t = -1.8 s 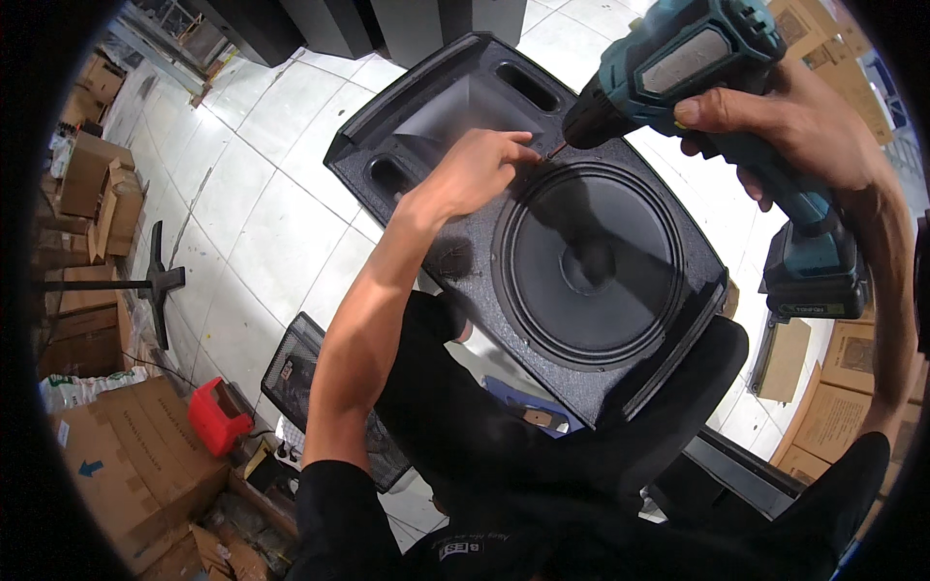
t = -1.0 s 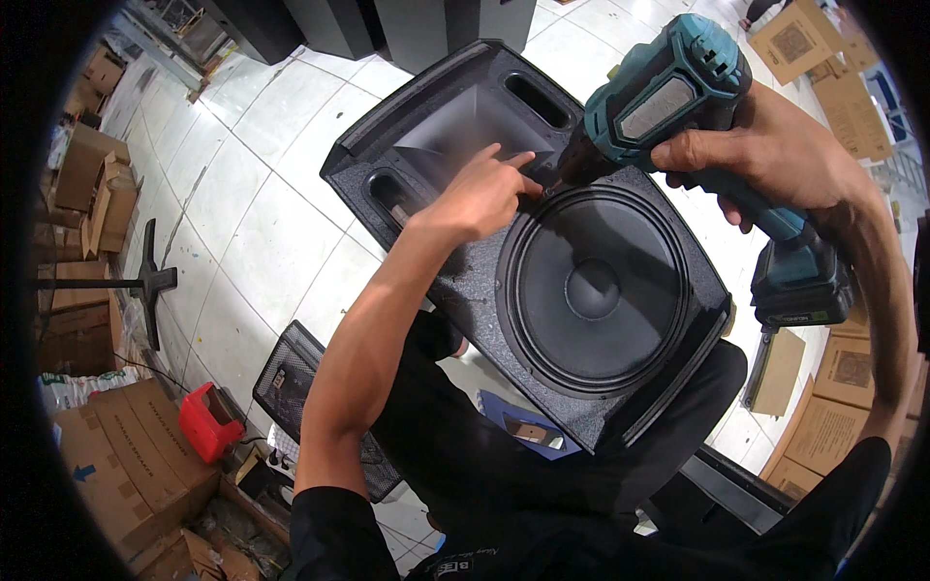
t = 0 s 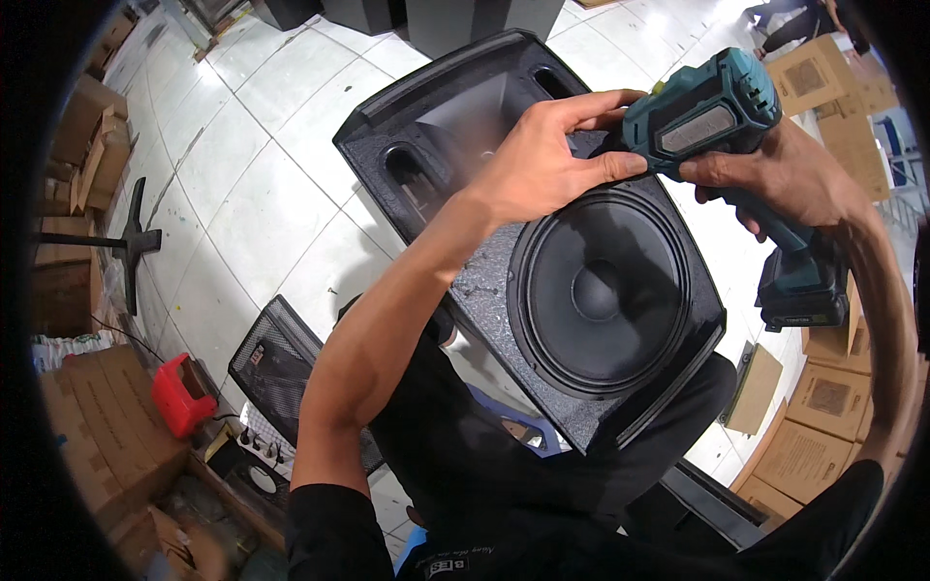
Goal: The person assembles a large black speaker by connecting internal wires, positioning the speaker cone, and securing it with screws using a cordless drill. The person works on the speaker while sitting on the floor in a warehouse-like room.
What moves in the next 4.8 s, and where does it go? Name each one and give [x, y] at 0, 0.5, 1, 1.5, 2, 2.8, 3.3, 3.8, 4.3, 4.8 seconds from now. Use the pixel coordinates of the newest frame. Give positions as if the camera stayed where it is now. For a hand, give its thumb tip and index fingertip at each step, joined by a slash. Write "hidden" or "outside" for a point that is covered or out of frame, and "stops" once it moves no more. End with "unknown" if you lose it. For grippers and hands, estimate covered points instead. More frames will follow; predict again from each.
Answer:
teal cordless drill: [719, 138] [711, 135] [683, 123] [728, 76] [764, 397] [697, 466] [693, 465] [692, 467] stops
small black screw: hidden hidden hidden hidden hidden hidden [619, 321] [618, 333] [608, 336] [619, 341]
left hand: [649, 171]/[638, 96] [634, 181]/[620, 98] [606, 169]/[606, 101] [561, 99]/[562, 83] [510, 202]/[507, 189] [550, 166]/[543, 161] [612, 329]/[625, 314] [613, 335]/[626, 330] [604, 333]/[617, 326] [620, 343]/[628, 336]
right hand: [691, 169]/[697, 159] [685, 171]/[687, 144] [675, 173]/[661, 144] [725, 139]/[709, 115] [776, 410]/[746, 394] [696, 480]/[684, 452] [686, 474]/[678, 449] [682, 473]/[675, 453] stops

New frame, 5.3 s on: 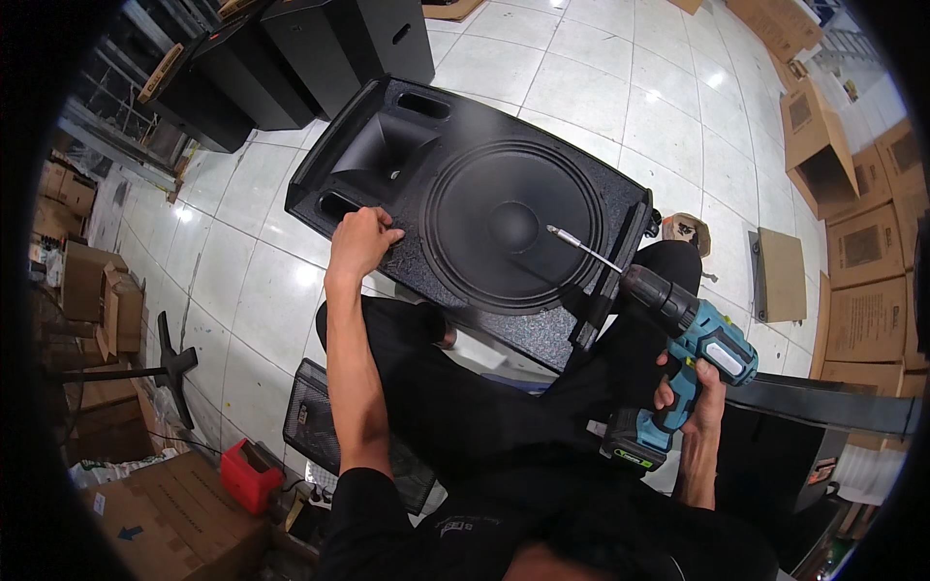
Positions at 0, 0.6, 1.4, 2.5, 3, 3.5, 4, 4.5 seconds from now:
left hand: [398, 233]/[387, 223] [394, 242]/[388, 234] [392, 227]/[384, 229] [511, 256]/[518, 243] stops

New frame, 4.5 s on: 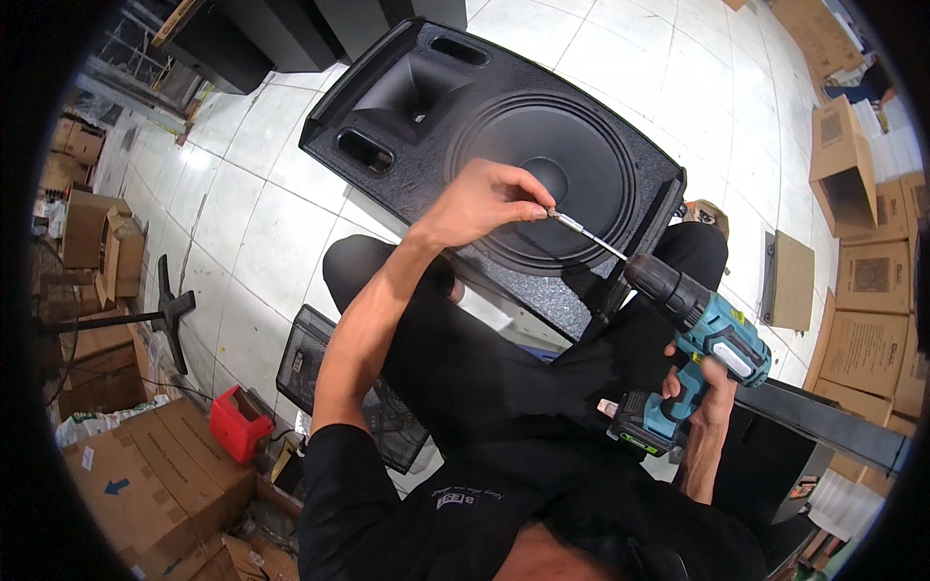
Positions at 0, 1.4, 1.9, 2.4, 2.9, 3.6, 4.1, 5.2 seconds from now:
teal cordless drill: [712, 349] [786, 237] [767, 207] [754, 201] [764, 191] [764, 192] [761, 190] [759, 173]
small black screw: [549, 212] [636, 228] [637, 227] [636, 226] hidden hidden hidden hidden
left hand: [539, 215]/[550, 206] [625, 228]/[640, 221] [623, 228]/[634, 218] [627, 224]/[640, 213] [768, 188]/[766, 116] [755, 212]/[773, 160] [755, 216]/[776, 156] [601, 130]/[602, 86]
right hand: [706, 363]/[689, 330] [757, 263]/[765, 243] [748, 235]/[757, 210] [738, 248]/[752, 217] [727, 235]/[745, 187] [727, 242]/[735, 215] [728, 242]/[738, 177] [777, 239]/[738, 167]

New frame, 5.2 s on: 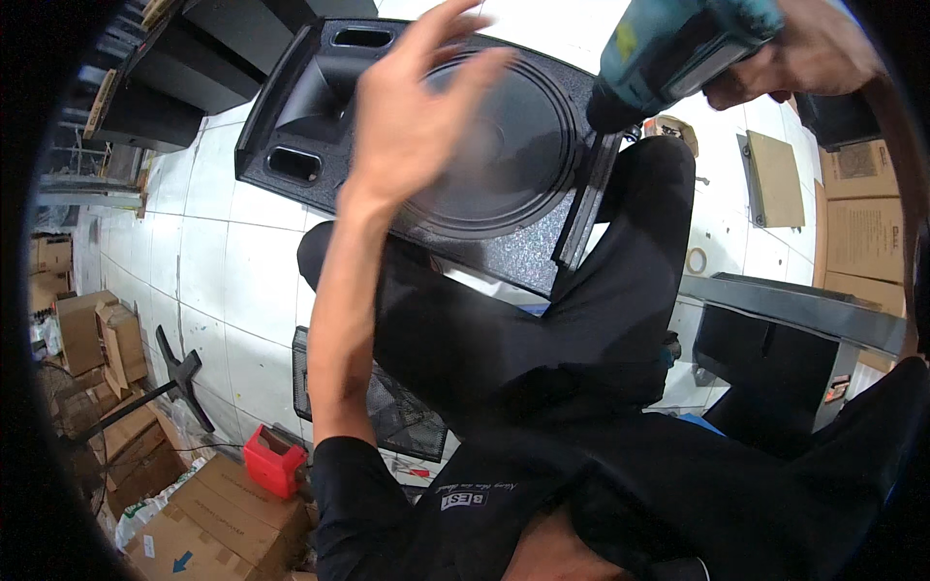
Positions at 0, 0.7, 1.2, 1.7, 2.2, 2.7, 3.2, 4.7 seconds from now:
teal cordless drill: [690, 51] [730, 239] [698, 240] [696, 247] [685, 275] [683, 273] [691, 269] [355, 37]
small black screw: hidden hidden hidden hidden [458, 224] [458, 227] [469, 233] [388, 151]
left hand: [493, 59]/[483, 16] [325, 203]/[320, 191] [367, 205]/[362, 192] [387, 193]/[387, 184] [443, 229]/[442, 216] [451, 236]/[450, 221] [457, 241]/[460, 232] [376, 168]/[383, 148]
right hand: [735, 119]/[666, 53] [747, 238]/[706, 226] [713, 240]/[676, 233] [712, 245]/[671, 253] [688, 291]/[653, 263] [685, 291]/[652, 263] [693, 293]/[662, 262] [341, 90]/[375, 51]

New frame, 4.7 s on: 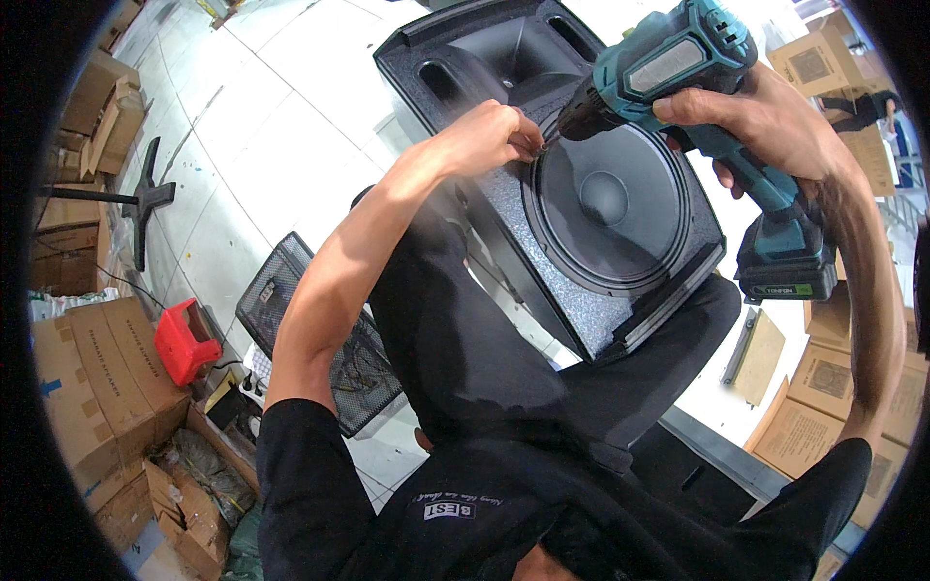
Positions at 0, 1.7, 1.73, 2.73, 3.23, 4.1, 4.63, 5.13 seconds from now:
teal cordless drill: [690, 87] [657, 85] [656, 84] [628, 73] [622, 76] [762, 309] [711, 381] [705, 388]
left hand: [520, 155]/[536, 144] [591, 130]/[583, 74] [592, 132]/[584, 73] [583, 143]/[573, 76] [580, 148]/[572, 85] [476, 143]/[474, 138] [462, 137]/[465, 132] [539, 205]/[541, 201]
right hand: [663, 115]/[671, 99] [623, 132]/[634, 115] [625, 129]/[636, 116] [639, 150]/[586, 86] [623, 133]/[595, 54] [748, 322]/[739, 302] [709, 396]/[695, 364] [692, 404]/[685, 371]

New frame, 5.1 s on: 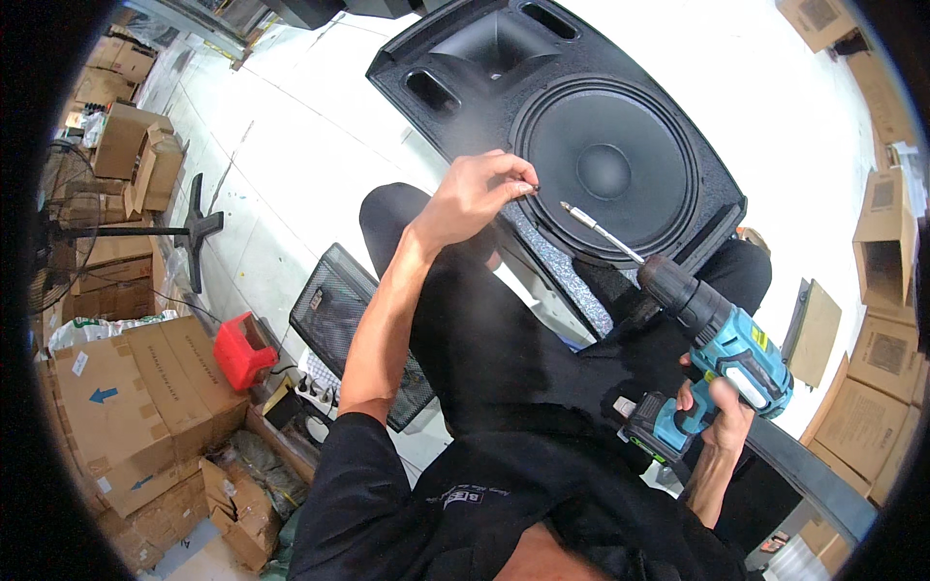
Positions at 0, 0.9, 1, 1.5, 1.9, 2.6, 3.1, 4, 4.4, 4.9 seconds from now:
teal cordless drill: [729, 366] [724, 356] [724, 356] [735, 346] [739, 268] [705, 205] [655, 179] [696, 147] [683, 154] [681, 162]
small black screw: [535, 189] [545, 200] [545, 200] [548, 212] [552, 217] [551, 224] [546, 223] hidden hidden hidden
left hand: [526, 185]/[529, 181] [535, 197]/[539, 193] [536, 197]/[540, 193] [541, 211]/[545, 206] [529, 217]/[549, 214] [520, 217]/[547, 221] [523, 217]/[543, 216] [676, 214]/[685, 127] [674, 215]/[683, 139] [679, 228]/[677, 149]
right hand: [712, 384]/[709, 347] [704, 376]/[698, 343] [706, 376]/[699, 342] [711, 369]/[709, 338] [717, 306]/[725, 286] [685, 258]/[699, 223] [637, 244]/[655, 207] [707, 229]/[690, 160] [689, 226]/[673, 155] [694, 222]/[658, 150]

